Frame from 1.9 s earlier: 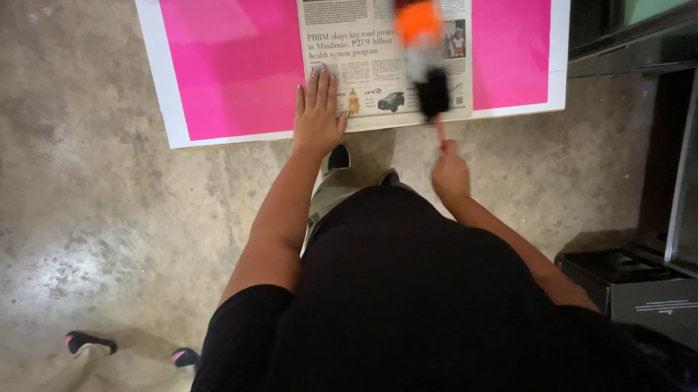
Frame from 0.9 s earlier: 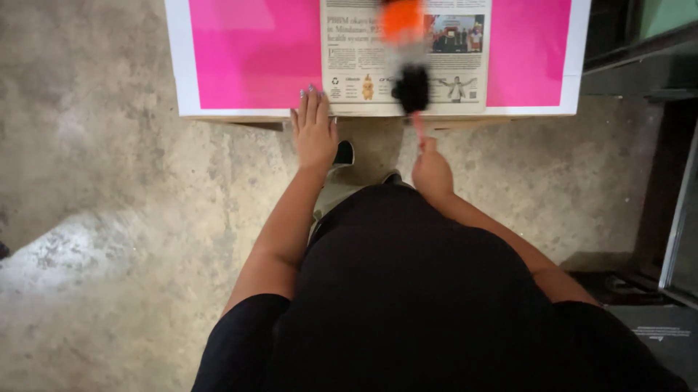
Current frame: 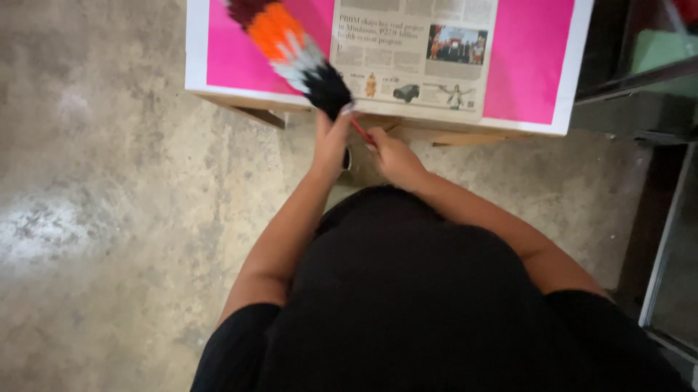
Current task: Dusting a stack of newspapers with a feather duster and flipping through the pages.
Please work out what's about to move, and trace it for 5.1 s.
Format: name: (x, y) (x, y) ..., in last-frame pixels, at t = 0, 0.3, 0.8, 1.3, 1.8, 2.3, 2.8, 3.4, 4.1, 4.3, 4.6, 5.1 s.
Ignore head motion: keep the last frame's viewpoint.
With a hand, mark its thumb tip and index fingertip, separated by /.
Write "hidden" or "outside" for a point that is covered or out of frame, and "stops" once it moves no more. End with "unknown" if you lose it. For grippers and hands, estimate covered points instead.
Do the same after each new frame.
multicolored feather duster: (299, 63) (234, 13) outside outside stops
newspaper with 'PBBM okays key road project' headline: (412, 46) (412, 46) (412, 46) (387, 45) (379, 52) (378, 50) (387, 50) (408, 41) outside outside outside outside
left hand: (349, 110)/(331, 91) (263, 83)/(241, 57) (225, 48)/(209, 16) (327, 56)/(318, 37) (329, 71)/(325, 57) (332, 59)/(334, 71) (337, 57)/(350, 67) (315, 71)/(301, 49) outside outside outside outside
right hand: (369, 147)/(369, 136) (373, 149)/(370, 123) (397, 155)/(391, 137) (384, 145)/(390, 115) (374, 149)/(387, 110) (361, 144)/(374, 100) (366, 130)/(373, 96) (496, 29)/(487, 4) (506, 127)/(510, 79) (474, 103)/(465, 74) (405, 89)/(383, 71) (463, 48)/(471, 29)

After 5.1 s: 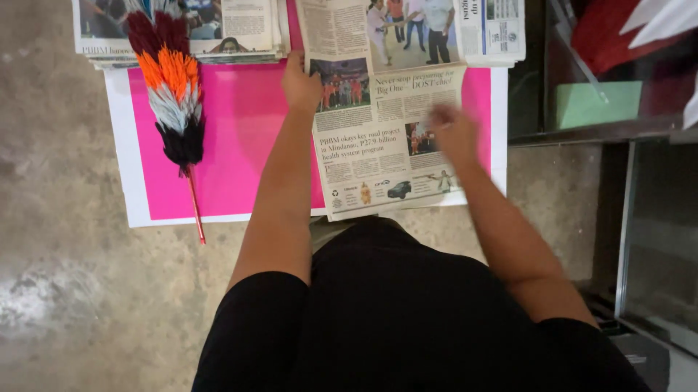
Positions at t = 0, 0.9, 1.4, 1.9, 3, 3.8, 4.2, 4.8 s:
multicolored feather duster: (176, 109) (176, 109) (176, 109) (176, 109) (84, 75) (84, 122) (71, 116) (298, 68)
newspaper with 'PBBM okays key road project' headline: (382, 76) (397, 70) (398, 72) (406, 73) hidden (294, 100) (279, 101) (284, 85)
left hand: (311, 77)/(309, 56) (398, 96)/(395, 64) (396, 105)/(392, 74) (387, 97)/(381, 60) (130, 106)/(146, 114) (136, 157)/(118, 154) (116, 138)/(129, 134) (270, 61)/(267, 40)
right hand: (430, 126)/(434, 108) (470, 55)/(476, 48) (473, 53)/(477, 32) (487, 48)/(490, 47) unknown

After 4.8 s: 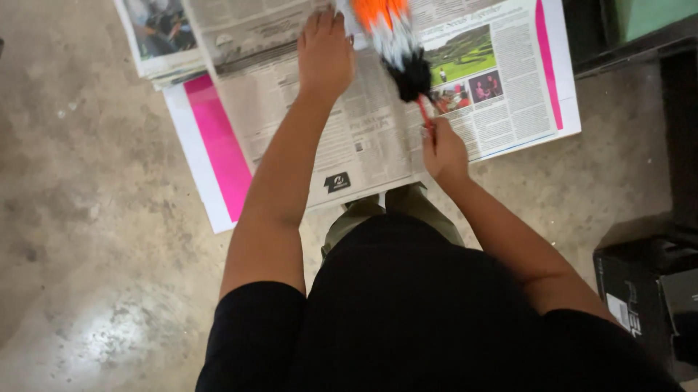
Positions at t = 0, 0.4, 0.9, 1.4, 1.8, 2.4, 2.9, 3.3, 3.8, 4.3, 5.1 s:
multicolored feather duster: (395, 41) (403, 18) (417, 11) outside (475, 4) (496, 49) outside stops
newspaper with 'PBBM okays key road project' headline: (365, 65) (365, 40) (368, 35) (376, 28) (383, 60) (389, 92) (399, 94) (400, 65) (406, 59) (405, 61) (395, 55)
left hand: (351, 41)/(344, 19) (366, 5)/outside unknown
right hand: (423, 136)/(427, 126) (394, 119)/(417, 117) (400, 116)/(422, 113) (450, 92)/(450, 90) (473, 69)/(475, 65) (487, 77)/(505, 48) (417, 124)/(409, 97) (410, 4)/outside outside outside outside

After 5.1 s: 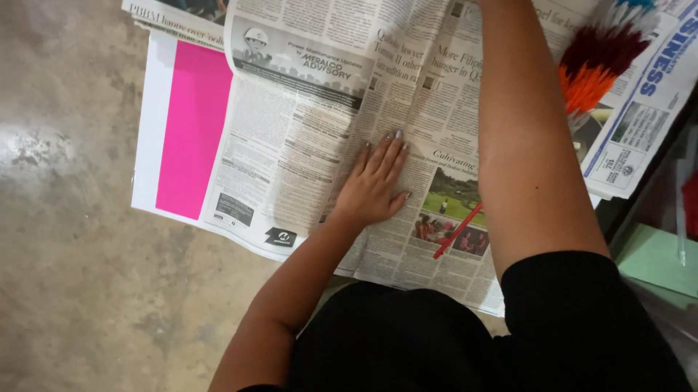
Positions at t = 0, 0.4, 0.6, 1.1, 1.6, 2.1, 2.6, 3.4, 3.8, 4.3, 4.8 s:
multicolored feather duster: (576, 118) (576, 118) (576, 118) (576, 118) (543, 129) (413, 278) (490, 304) (395, 260) (570, 295) (466, 153) (525, 153)
newspaper with 'PBBM okays key road project' headline: (404, 125) (404, 127) (403, 122) (403, 130) (404, 138) (384, 171) (380, 188) (373, 184) (384, 172) (400, 141) (406, 143)
left hand: (405, 194)/(405, 149) (406, 194)/(406, 149) (408, 190)/(405, 146) (403, 186)/(401, 151) (367, 267)/(380, 240) (367, 255)/(377, 225) (359, 257)/(370, 227) (357, 257)/(369, 227) (354, 257)/(370, 230) (356, 262)/(371, 228) (355, 265)/(369, 231)
right hand: (434, 6)/outside (435, 5)/outside (408, 73)/(431, 30) (433, 80)/(452, 46) (490, 164)/(511, 166) (407, 298)/(427, 282) (454, 317)/(479, 305) (408, 298)/(419, 276) (518, 313)/(547, 303) (463, 213)/(477, 176) (511, 212)/(529, 181)

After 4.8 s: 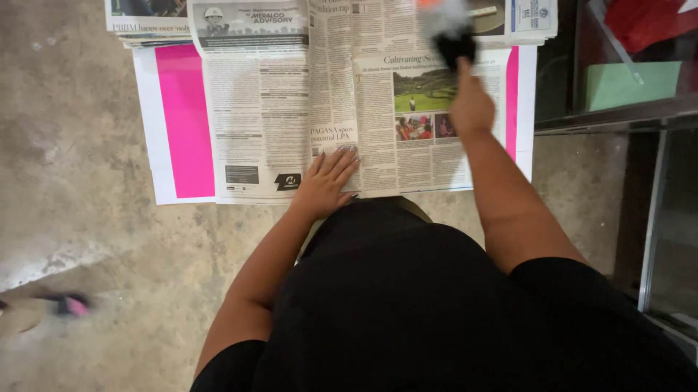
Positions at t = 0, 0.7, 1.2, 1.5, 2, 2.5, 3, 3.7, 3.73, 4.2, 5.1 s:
multicolored feather duster: (445, 20) (513, 38) (481, 91) (367, 153) (342, 154) (321, 146) (285, 165) (285, 175) (289, 163) (364, 41) outside
newspaper with 'PBBM okays key road project' headline: (354, 63) (349, 78) (363, 98) (358, 87) (354, 93) (344, 99) (345, 95) (345, 91) (345, 89) (342, 61) (322, 54)
left hand: (356, 192)/(356, 157) (358, 190)/(357, 156) (275, 141)/(246, 122) (250, 141)/(218, 129) (239, 151)/(216, 140) (211, 142)/(214, 142) (211, 152)/(211, 153) (213, 154)/(214, 151) (215, 155)/(215, 152) (208, 98)/(193, 93) (165, 28)/(168, 32)
right hand: (465, 92)/(466, 59) (496, 100)/(506, 65) (461, 166)/(473, 134) (397, 212)/(398, 182) (386, 209)/(376, 183) (369, 201)/(358, 175) (346, 207)/(331, 187) (346, 210)/(335, 188) (347, 203)/(341, 182) (382, 117)/(393, 92) (312, 92)/(306, 78)

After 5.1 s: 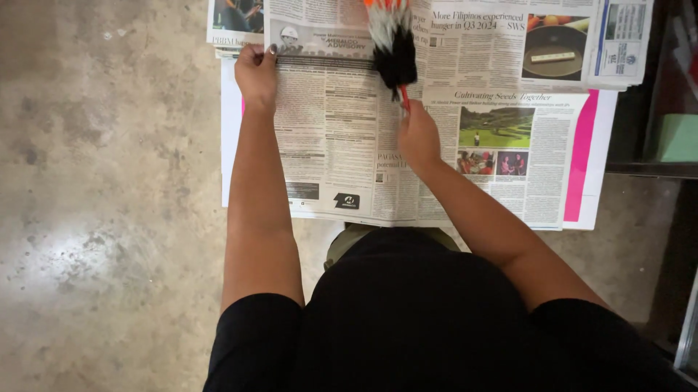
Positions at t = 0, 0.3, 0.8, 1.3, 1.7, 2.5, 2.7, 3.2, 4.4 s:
multicolored feather duster: (389, 24) (344, 23) (376, 55) (375, 27) (340, 106) (497, 143) (461, 137) (265, 102) (226, 118)
newspaper with 'PBBM okays key road project' headline: (417, 85) (420, 80) (416, 74) (414, 85) (414, 88) (418, 110) (424, 121) (424, 121) (435, 137)
left hand: (272, 50)/(274, 53) (270, 50)/(271, 56) (266, 58)/(265, 57) (273, 105)/(269, 103) (282, 153)/(279, 151) (274, 150)/(264, 141) (340, 170)/(324, 152) (295, 164)/(282, 151) (457, 213)/(459, 177)
right hand: (405, 123)/(401, 109) (384, 116)/(381, 106) (415, 140)/(409, 129) (392, 118)/(389, 111) (383, 182)/(382, 172) (476, 220)/(477, 211) (446, 214)/(446, 201) (452, 187)/(452, 176) (585, 196)/(592, 191)

